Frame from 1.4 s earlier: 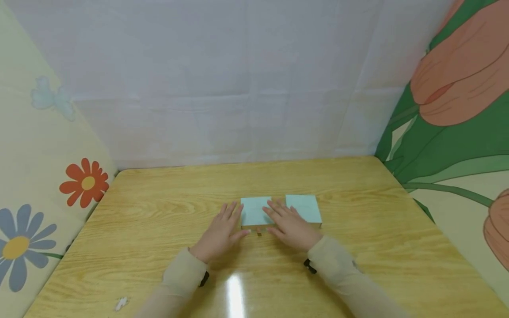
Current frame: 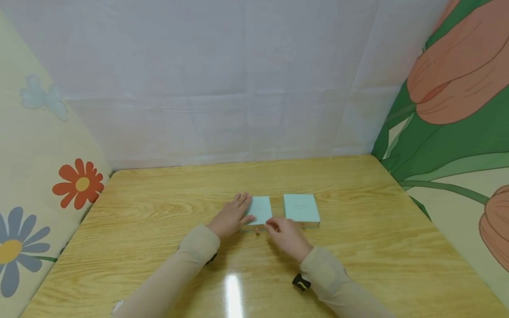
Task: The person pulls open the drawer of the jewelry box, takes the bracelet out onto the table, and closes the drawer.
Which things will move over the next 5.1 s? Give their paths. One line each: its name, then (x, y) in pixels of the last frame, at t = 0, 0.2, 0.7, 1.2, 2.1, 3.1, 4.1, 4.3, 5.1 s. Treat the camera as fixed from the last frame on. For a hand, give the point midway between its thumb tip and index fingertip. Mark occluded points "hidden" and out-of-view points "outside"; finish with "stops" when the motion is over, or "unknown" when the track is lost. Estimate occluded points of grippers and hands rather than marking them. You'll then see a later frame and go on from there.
right hand: (266, 229) (266, 231) (265, 238) (261, 239) (255, 236) (254, 238) (255, 240) stops

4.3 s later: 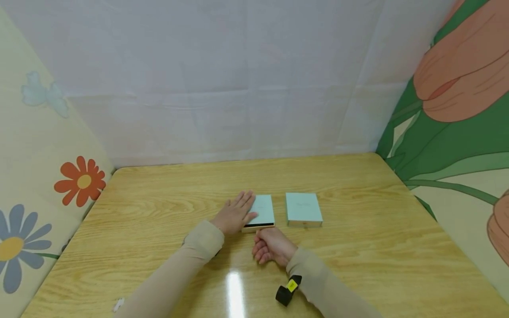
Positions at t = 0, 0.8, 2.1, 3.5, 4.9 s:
right hand: (256, 240) (256, 242) (256, 247) (257, 253) (258, 257)

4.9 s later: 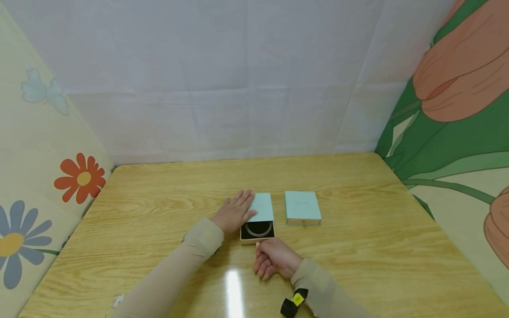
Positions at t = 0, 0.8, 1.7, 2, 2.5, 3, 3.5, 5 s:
right hand: (257, 255) (258, 257) (258, 260) (259, 261) (258, 262) (259, 263) (256, 263) (252, 243)

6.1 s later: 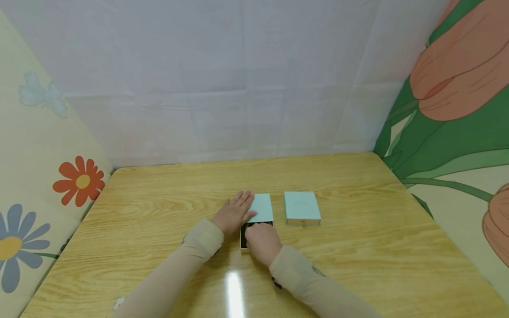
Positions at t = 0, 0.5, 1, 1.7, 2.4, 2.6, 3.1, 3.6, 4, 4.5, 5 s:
translucent pinkish bangle bracelet: hidden hidden hidden (265, 230) (270, 230) (271, 230) (276, 228) (283, 222) (288, 220) (293, 217) (299, 214)
right hand: (252, 244) (251, 243) (249, 235) (258, 224) (267, 221) (271, 220) (278, 216) (287, 210) (293, 208) (297, 205) (303, 203)

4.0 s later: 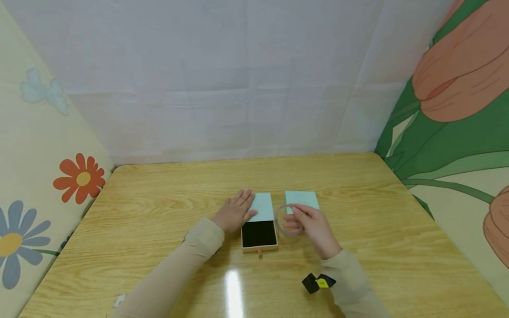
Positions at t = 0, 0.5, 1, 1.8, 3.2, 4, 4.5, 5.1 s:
translucent pinkish bangle bracelet: (289, 220) (295, 217) (300, 214) (310, 210) (329, 204) (337, 203) stops
right hand: (294, 208) (298, 205) (304, 203) (317, 199) (340, 193) (348, 192) (353, 192) (355, 193)

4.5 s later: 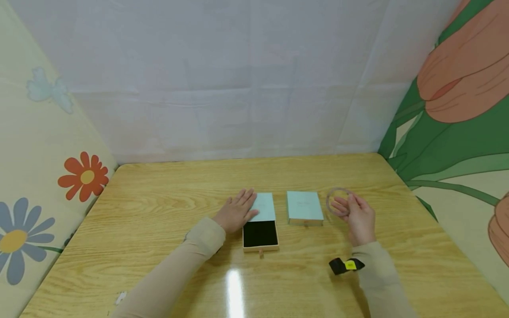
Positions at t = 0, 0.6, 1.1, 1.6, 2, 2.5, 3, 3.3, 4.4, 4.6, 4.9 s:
right hand: (355, 193) (357, 194) (356, 196) (355, 197) (350, 197) (348, 198) (351, 202) (352, 206) (351, 210) (353, 208) (354, 205)

